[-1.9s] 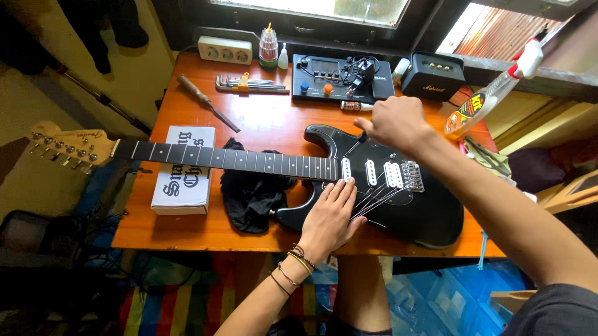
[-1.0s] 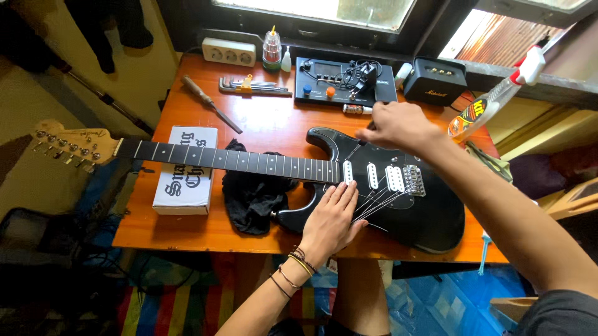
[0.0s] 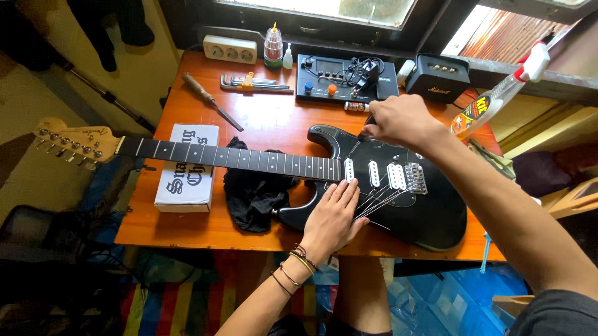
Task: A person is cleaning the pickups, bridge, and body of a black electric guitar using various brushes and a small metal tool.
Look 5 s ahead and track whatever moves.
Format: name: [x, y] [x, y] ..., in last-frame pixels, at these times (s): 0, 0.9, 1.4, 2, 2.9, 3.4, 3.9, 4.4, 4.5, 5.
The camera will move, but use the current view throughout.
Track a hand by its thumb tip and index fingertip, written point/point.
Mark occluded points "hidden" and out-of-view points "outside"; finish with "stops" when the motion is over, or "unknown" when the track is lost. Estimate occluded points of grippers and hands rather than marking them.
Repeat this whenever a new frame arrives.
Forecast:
black-handled screwdriver: [363, 136] [367, 134] [369, 134] [365, 138] [524, 166] [512, 200] [484, 210] [469, 205] stops
red-handled round brush: hidden hidden hidden hidden [481, 162] [481, 162] [481, 162] [481, 162] [463, 142] [422, 129]
bunch of loose guitar strings: [377, 203] [377, 201] [378, 201] [381, 203] [385, 204] [401, 206] [401, 206] [402, 190] [399, 189] [389, 191]
left hand: [369, 221]/[359, 189] [369, 220]/[359, 188] [369, 220]/[359, 188] [366, 222]/[370, 207] [365, 236]/[373, 207] [359, 224]/[363, 194] [356, 189]/[349, 161] [380, 222]/[387, 196] [377, 218]/[387, 196] [367, 220]/[381, 198]
right hand: [367, 128]/[379, 120] [371, 139]/[377, 120] [371, 132]/[378, 119] [363, 121]/[385, 133] [533, 170]/[533, 167] [500, 202]/[506, 203] [484, 199]/[475, 204] [455, 156]/[462, 155] [459, 152]/[456, 154] [417, 147]/[411, 136]

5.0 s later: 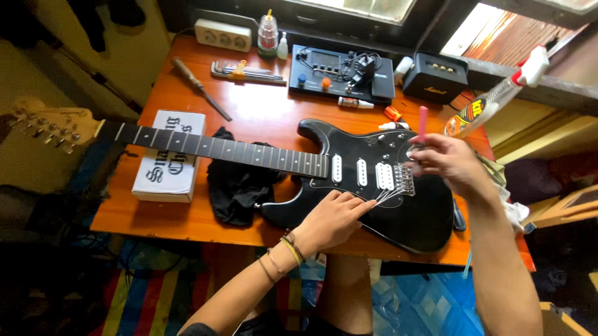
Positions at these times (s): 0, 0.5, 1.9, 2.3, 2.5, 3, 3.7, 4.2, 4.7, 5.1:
red-handled round brush: [420, 136] [339, 140] [334, 152] [341, 154] [346, 153] [348, 155] [350, 144] [343, 160] [349, 147] [352, 147]
right hand: [415, 155]/[410, 144] [335, 152]/[338, 155] [333, 159]/[336, 156] [336, 162]/[340, 156] [333, 160]/[337, 160] [335, 167]/[337, 165] [334, 151]/[339, 151] [332, 171]/[335, 169] [343, 154]/[347, 151] [337, 152]/[343, 153]

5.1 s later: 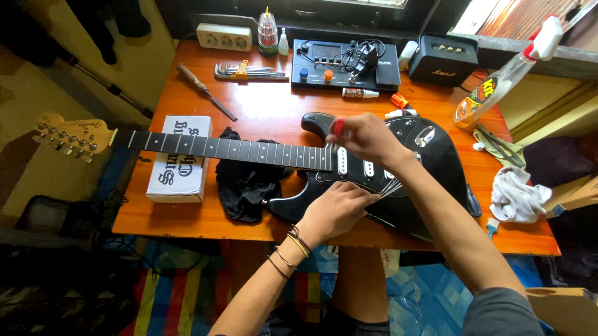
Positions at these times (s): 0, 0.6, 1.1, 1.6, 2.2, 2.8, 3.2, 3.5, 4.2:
right hand: [329, 140]/[336, 140] [336, 144]/[341, 140] [327, 156]/[334, 153] [328, 135]/[337, 135] [325, 154]/[333, 151] [332, 144]/[339, 142] [330, 156]/[335, 152] [332, 155]/[329, 153] [331, 156]/[328, 155]

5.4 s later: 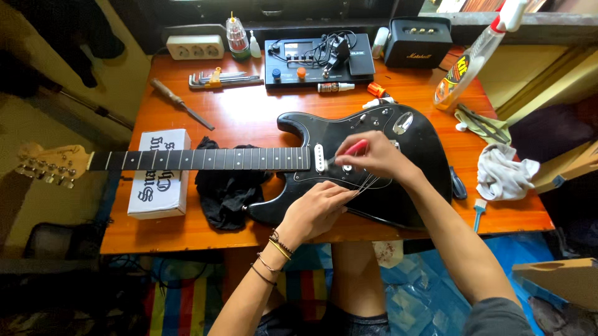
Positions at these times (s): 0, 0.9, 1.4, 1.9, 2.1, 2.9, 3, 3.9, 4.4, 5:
red-handled round brush: [348, 153] [330, 158] [343, 146] [350, 142] [354, 143] [348, 160] [348, 159] [352, 145] [349, 142] [350, 133]
right hand: [335, 164]/[336, 159] [332, 166]/[323, 166] [335, 153]/[334, 149] [338, 149]/[340, 143] [345, 141]/[343, 143] [343, 159]/[341, 157] [345, 158]/[343, 155] [347, 153]/[346, 152] [349, 143]/[345, 143] [351, 133]/[349, 132]

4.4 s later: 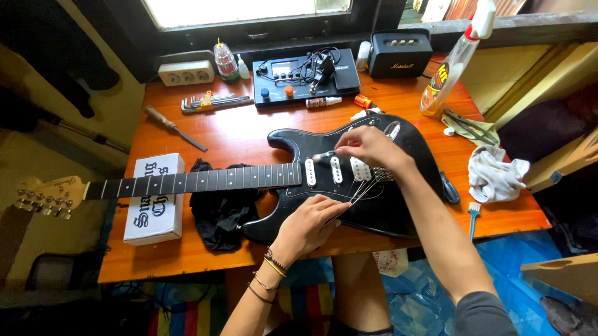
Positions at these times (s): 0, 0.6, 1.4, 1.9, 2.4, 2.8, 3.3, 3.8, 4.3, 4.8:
red-handled round brush: [336, 152] [337, 143] [340, 159] [321, 129] [329, 133] stops
teal flat brush: [472, 221] [472, 221] [472, 221] [472, 221] [472, 227] [472, 232] [455, 209] [422, 187] [368, 157] [332, 164]
bunch of loose guitar strings: [359, 194] [358, 194] [359, 196] [364, 197] [361, 196] [360, 198] [337, 204] [294, 195] [369, 195] [371, 197]
left hand: [339, 222]/[349, 206] [339, 223]/[349, 207] [340, 223]/[351, 207] [347, 224]/[358, 206] [342, 224]/[352, 204] [339, 226]/[351, 208] [337, 231]/[336, 192] [306, 222]/[290, 180] [365, 237]/[364, 199] [357, 240]/[368, 206]
right hand: [337, 153]/[334, 153] [338, 143]/[337, 142] [338, 158]/[336, 160] [332, 123]/[327, 124] [452, 196]/[443, 180] [473, 252]/[467, 233] [455, 207]/[454, 206] [423, 185]/[421, 183] [371, 150]/[376, 147] [333, 163]/[330, 160]

